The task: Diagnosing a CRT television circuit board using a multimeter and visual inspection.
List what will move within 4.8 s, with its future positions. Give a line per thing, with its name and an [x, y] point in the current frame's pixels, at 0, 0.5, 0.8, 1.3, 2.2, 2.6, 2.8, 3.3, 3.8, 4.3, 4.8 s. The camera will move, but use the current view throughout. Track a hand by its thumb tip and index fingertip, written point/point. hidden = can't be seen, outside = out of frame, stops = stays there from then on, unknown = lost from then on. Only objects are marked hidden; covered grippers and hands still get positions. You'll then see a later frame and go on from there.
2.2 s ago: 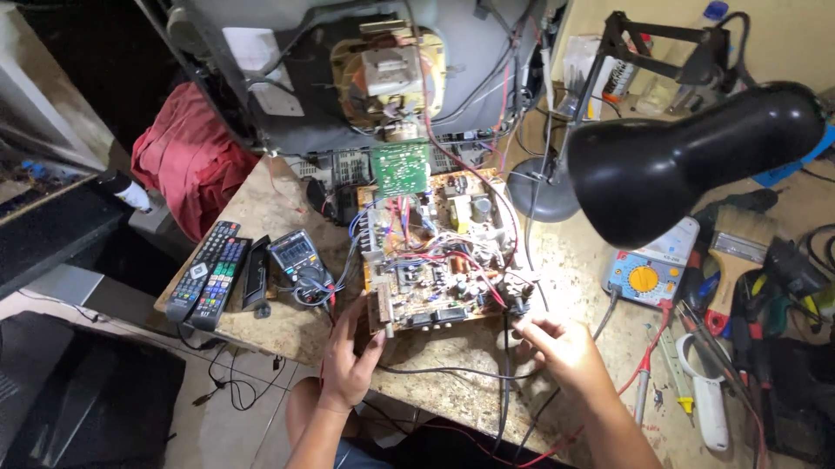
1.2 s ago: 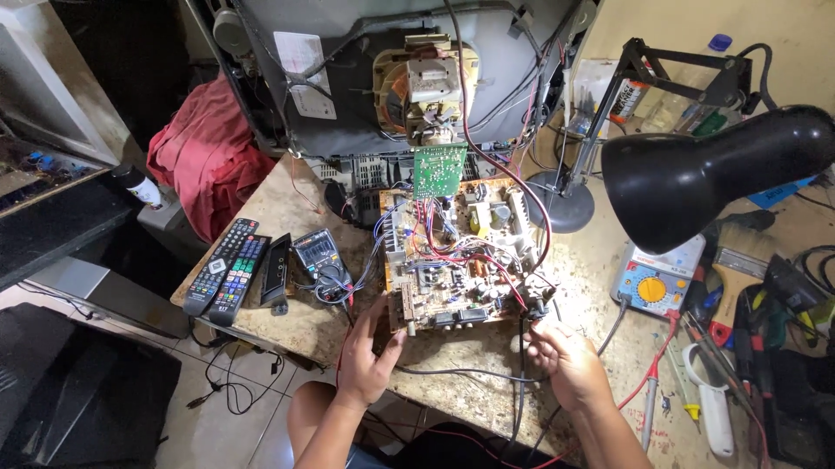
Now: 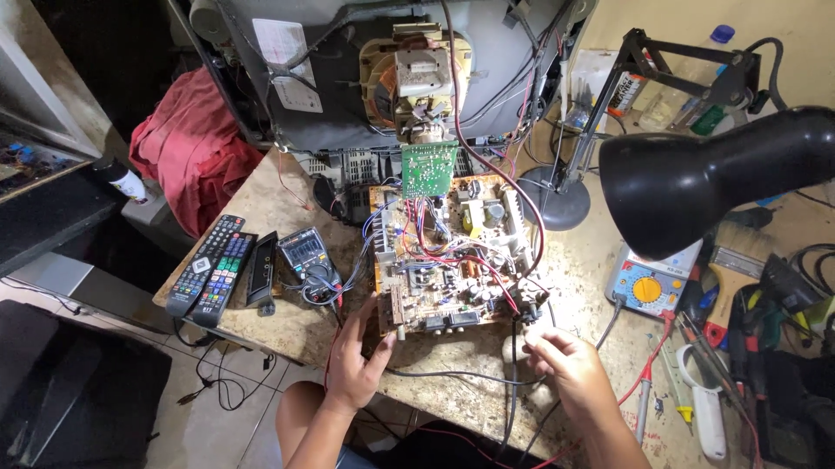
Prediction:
left hand: [390, 336]/[375, 298] [389, 337]/[377, 300] [388, 338]/[377, 301] [390, 336]/[378, 300] [393, 336]/[380, 299] [393, 336]/[379, 297] [392, 337]/[379, 299] [390, 338]/[376, 299] [388, 336]/[376, 296] [385, 333]/[374, 298] [403, 348]/[393, 341]
right hand: [532, 345]/[525, 342] [585, 273]/[564, 258] [562, 264]/[558, 230] [551, 221]/[514, 214] [551, 215]/[520, 206] [549, 223]/[516, 214] [550, 227]/[522, 214] [548, 226]/[519, 220] [555, 238]/[524, 232] [563, 278]/[555, 269] [561, 312]/[551, 311]

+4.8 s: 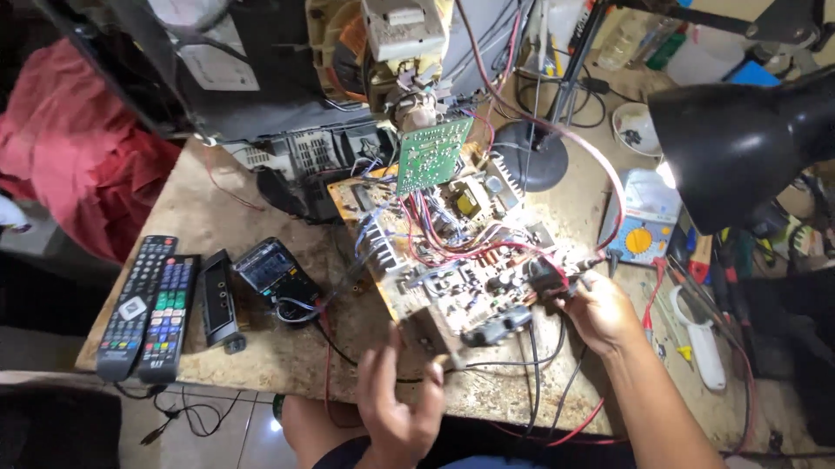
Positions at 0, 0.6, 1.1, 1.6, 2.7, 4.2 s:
large TV main circuit board: [457, 258] [468, 261] [466, 261] [462, 261] [448, 243] [441, 241]
left hand: [429, 366]/[415, 360] [475, 383]/[432, 341] [470, 380]/[424, 336] [452, 379]/[411, 341] [396, 356]/[379, 308] [374, 356]/[365, 306]
right hand: [567, 278]/[556, 278] [580, 272]/[574, 262] [578, 269]/[568, 251] [576, 271]/[565, 258] [553, 286]/[540, 265] [552, 283]/[534, 256]

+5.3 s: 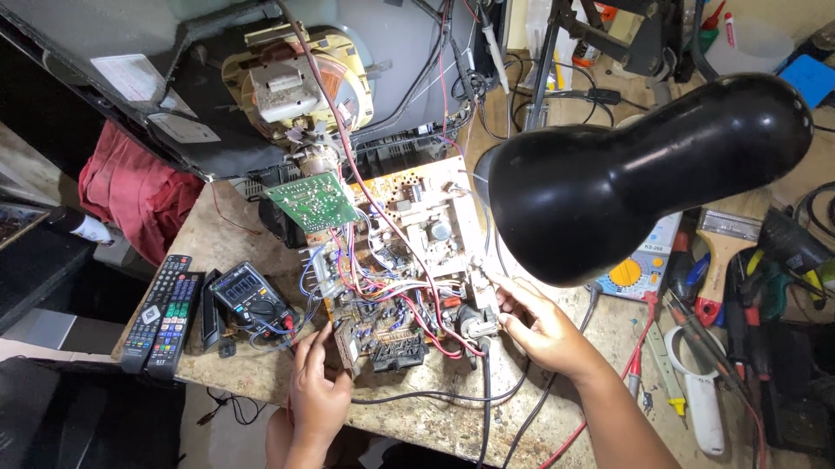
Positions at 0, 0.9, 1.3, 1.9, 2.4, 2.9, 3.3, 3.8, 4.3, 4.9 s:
right hand: [503, 320]/[491, 276] [511, 311]/[502, 279] [524, 291]/[513, 277] [513, 298]/[510, 295] [515, 297]/[510, 287] [509, 299]/[504, 292] stops

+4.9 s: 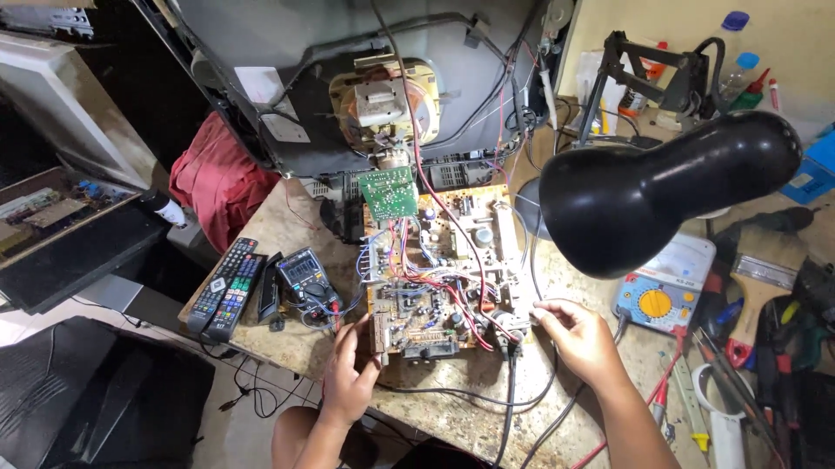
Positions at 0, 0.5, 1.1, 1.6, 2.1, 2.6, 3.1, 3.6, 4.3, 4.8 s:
left hand: [374, 357]/[368, 317] [376, 355]/[369, 317] [364, 351]/[360, 321] [363, 353]/[358, 330] stops

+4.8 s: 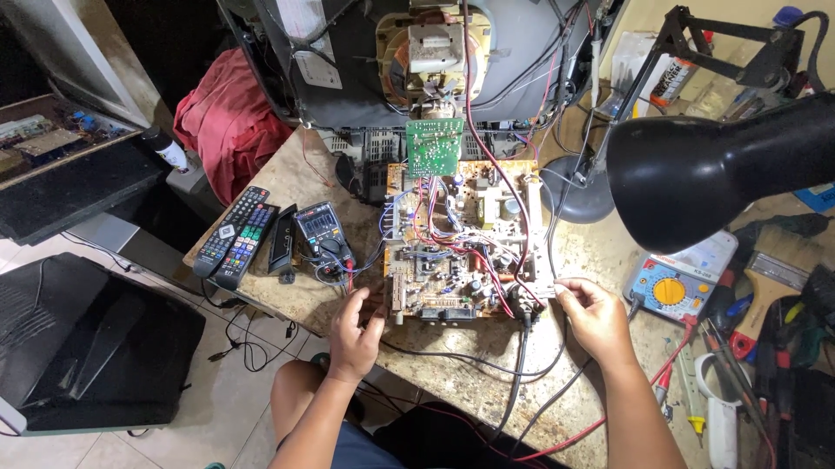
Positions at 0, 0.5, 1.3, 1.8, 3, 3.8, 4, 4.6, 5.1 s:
large TV main circuit board: [463, 242] [463, 242] [463, 242] [463, 242] [463, 242] [461, 241] [464, 240] [469, 252] [475, 287]
left hand: [380, 308]/[371, 291] [381, 310]/[371, 292] [375, 313]/[366, 287] [375, 311]/[365, 287] [374, 313]/[364, 287] [367, 302]/[376, 271] [375, 275]/[387, 266] [377, 266]/[381, 261] [353, 293]/[356, 287]
right hand: [559, 290]/[556, 283] [560, 291]/[556, 284] [558, 289]/[557, 283] [557, 288]/[556, 283] [558, 288]/[555, 282] [563, 272]/[560, 259] [555, 257]/[548, 253] [564, 259]/[557, 261] [584, 324]/[610, 324]

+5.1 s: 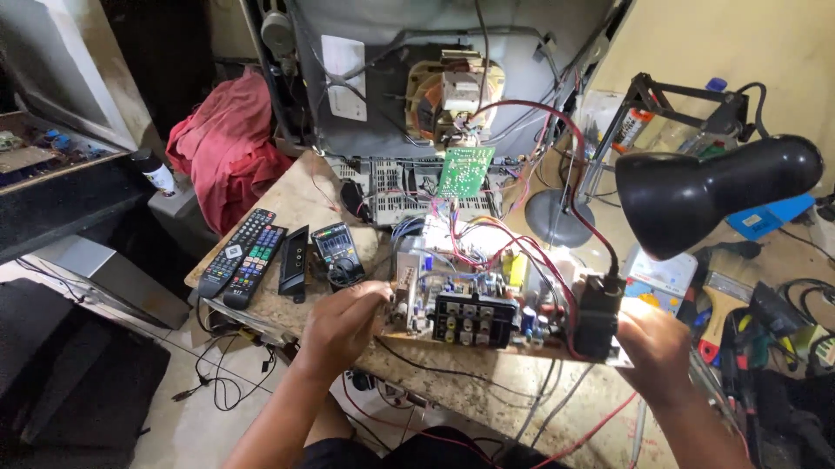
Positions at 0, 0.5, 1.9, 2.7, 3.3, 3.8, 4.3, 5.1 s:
large TV main circuit board: [493, 297] [490, 296] [481, 284] [483, 318] [486, 315] [485, 314] [478, 296] [485, 291]
thick red anode cable: [553, 112] [553, 112] [553, 112] [553, 112] [517, 155] stops
left hand: [379, 304]/[384, 298] [381, 320]/[390, 319] [403, 264]/[399, 260] [398, 285]/[403, 281] [399, 281]/[403, 281] [397, 295]/[400, 288] [398, 291]/[395, 278] [419, 326]/[414, 319]
right hand: [590, 326]/[613, 325] [599, 361]/[611, 365] [562, 275]/[561, 270] [578, 234]/[577, 232] [525, 181]/[521, 177] [577, 241]/[568, 234] [557, 276]/[555, 267] [698, 326]/[685, 321]

